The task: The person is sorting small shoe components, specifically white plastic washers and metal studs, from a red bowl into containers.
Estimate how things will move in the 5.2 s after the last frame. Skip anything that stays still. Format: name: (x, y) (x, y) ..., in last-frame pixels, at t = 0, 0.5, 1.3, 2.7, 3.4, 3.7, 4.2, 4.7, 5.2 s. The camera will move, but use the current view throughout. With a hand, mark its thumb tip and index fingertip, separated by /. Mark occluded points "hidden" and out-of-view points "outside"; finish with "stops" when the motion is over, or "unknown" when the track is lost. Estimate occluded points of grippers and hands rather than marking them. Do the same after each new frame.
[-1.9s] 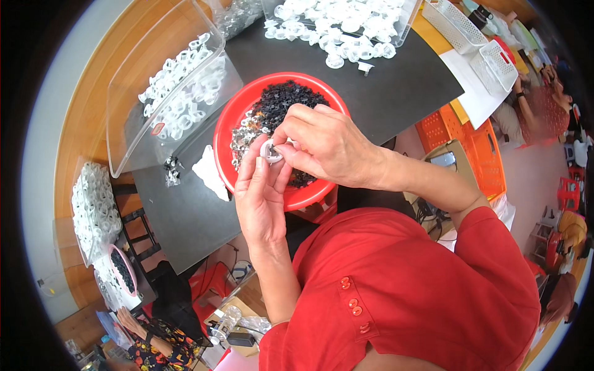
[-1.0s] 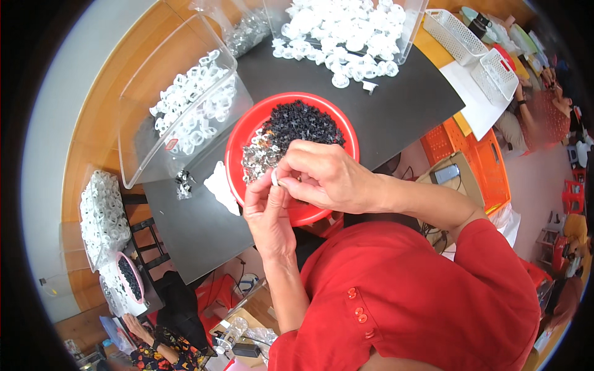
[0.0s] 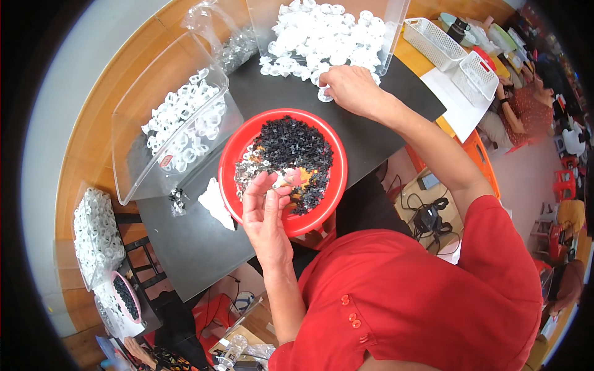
white plastic washer: (325, 94) (325, 97) (271, 184) (249, 197) (281, 196) (281, 198) (278, 193) (275, 187) (280, 183)
left hand: (270, 190)/(264, 174) (272, 189)/(265, 175) (270, 190)/(263, 169) (237, 202)/(229, 186) (265, 190)/(267, 182) (265, 191)/(267, 184) (264, 190)/(263, 187) (259, 192)/(255, 177) (270, 191)/(256, 177)
right hand: (328, 90)/(327, 85) (326, 91)/(327, 88) (279, 176)/(276, 192) (283, 174)/(279, 169) (275, 180)/(267, 177) (285, 181)/(271, 180) (281, 184)/(281, 179) (287, 180)/(290, 173) (289, 186)/(291, 181)

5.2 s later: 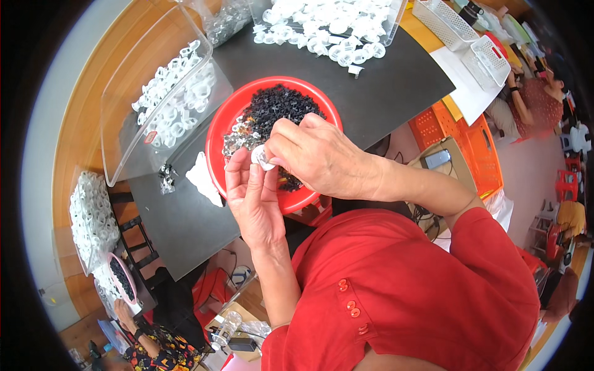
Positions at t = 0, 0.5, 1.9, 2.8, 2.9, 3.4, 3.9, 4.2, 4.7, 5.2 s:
white plastic washer: (263, 158) (262, 156) hidden (273, 171) (252, 174) (245, 184) (252, 178) (264, 176) (268, 173) hidden
small metal clip: (264, 158) hidden hidden (275, 171) (254, 176) (247, 184) hidden hidden hidden hidden
small black plastic insert: hidden hidden hidden hidden hidden hidden hidden (281, 142) (274, 154) (276, 156)
left hand: (257, 166)/(244, 150) (249, 164)/(243, 144) (311, 128)/(304, 107) (266, 176)/(254, 150) (247, 181)/(236, 155) (242, 191)/(232, 169) (248, 181)/(242, 164) (269, 170)/(267, 162) (273, 160)/(271, 157) (270, 159)/(272, 157)
right hand: (278, 160)/(279, 155) (275, 150)/(276, 143) (270, 176)/(266, 173) (296, 160)/(290, 158) (303, 138)/(299, 134) (297, 120)/(297, 119) (306, 139)/(303, 138) (283, 137)/(280, 141) (277, 148)/(273, 151) (285, 152)/(282, 151)

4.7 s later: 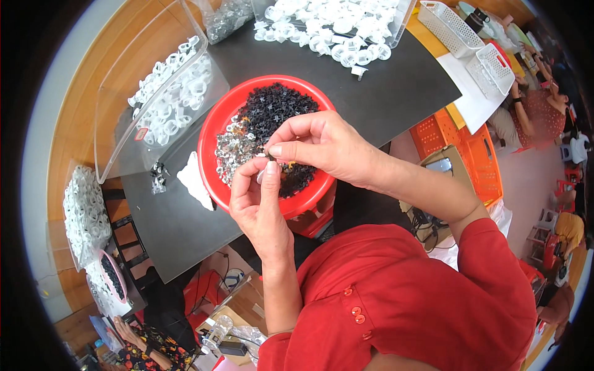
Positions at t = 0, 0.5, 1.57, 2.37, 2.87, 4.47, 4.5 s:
white plastic washer: (263, 176) hidden (286, 152) (282, 159) (277, 162) hidden hidden
small black plastic insert: (270, 156) (272, 159) (291, 151) (281, 161) hidden hidden hidden
left hand: (269, 163)/(267, 160) (266, 161)/(268, 160) (274, 163)/(272, 138) (271, 169)/(267, 145) (272, 172)/(265, 154) (262, 159)/(247, 138) (266, 156)/(248, 135)
right hand: (274, 150)/(269, 153) (282, 154)/(279, 153) (301, 152)/(304, 139) (300, 166)/(303, 153) (294, 167)/(293, 157) (289, 120)/(287, 112) (291, 135)/(285, 125)

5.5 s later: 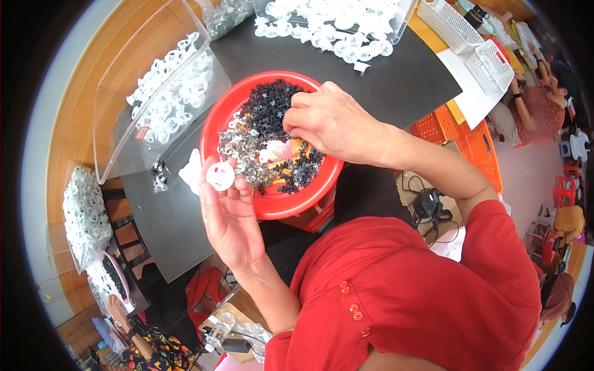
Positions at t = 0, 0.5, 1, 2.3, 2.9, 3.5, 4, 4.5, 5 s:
white plastic washer: (220, 176) (223, 182) (256, 176) (253, 166) (256, 167) (248, 161) (244, 165) (234, 172) (228, 174)
small metal clip: hidden hidden (247, 160) (252, 163) (256, 167) (250, 160) (245, 165) (236, 171) (230, 172)
left hand: (199, 189)/(210, 159) (206, 190)/(211, 165) (248, 169)/(248, 160) (234, 169)/(242, 146) (234, 167)/(247, 145) (249, 166)/(235, 142) (242, 169)/(233, 144) (230, 176)/(222, 150) (225, 178)/(216, 156)
right hand: (296, 134)/(295, 130) (262, 161)/(265, 154) (254, 154)/(248, 155) (266, 157)/(274, 151) (276, 168)/(268, 163) (259, 152)/(255, 152) (258, 158)/(257, 157) (292, 123)/(293, 120) (267, 146)/(269, 139)

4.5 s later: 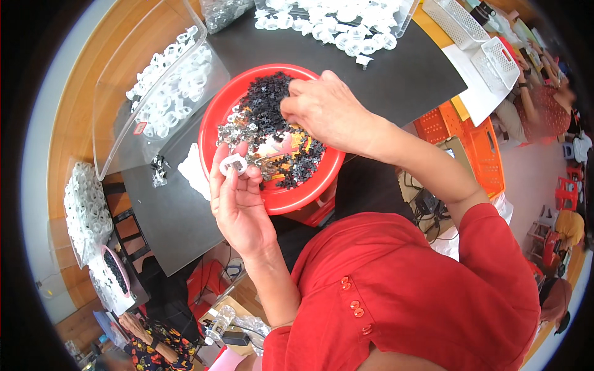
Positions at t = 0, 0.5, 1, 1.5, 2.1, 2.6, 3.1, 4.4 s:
white plastic washer: (233, 166) (227, 168) (228, 167) (259, 166) (250, 165) (260, 164) (262, 154) hidden
left hand: (228, 170)/(221, 144) (224, 173)/(215, 150) (223, 169)/(219, 149) (242, 159)/(249, 153) (251, 159)/(248, 150) (250, 160)/(253, 148) (244, 161)/(250, 138) (233, 181)/(240, 153)
right hand: (292, 117)/(293, 113) (266, 139)/(269, 133) (271, 150)/(272, 133) (264, 151)/(259, 144) (271, 152)/(266, 145) (270, 153)/(268, 145) (279, 156)/(279, 146) (243, 222)/(254, 201)

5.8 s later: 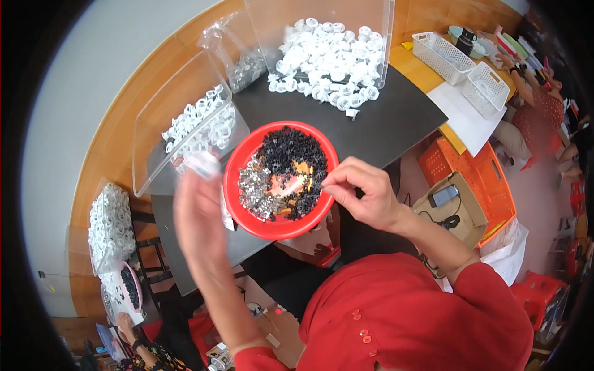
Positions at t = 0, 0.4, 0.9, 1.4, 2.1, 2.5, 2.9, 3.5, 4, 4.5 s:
white plastic washer: hidden hidden hidden (270, 184) (246, 208) (247, 209) (252, 210) (271, 198) (273, 196) (279, 195)
left hand: (186, 171)/(197, 152) (226, 178)/(241, 162) (268, 213)/(272, 203) (271, 198)/(257, 178) (240, 213)/(232, 198) (236, 213)/(235, 199) (240, 211)/(240, 200) (260, 196)/(262, 188) (262, 185)/(264, 181) (269, 187)/(268, 180)
right hand: (330, 190)/(331, 185) (329, 110)/(332, 109) (297, 75)/(299, 75) (279, 177)/(289, 176) (278, 184)/(270, 180) (279, 169)/(279, 165) (275, 175)/(277, 167) (273, 181)/(270, 178) (281, 183)/(281, 175) (280, 173)/(279, 172)

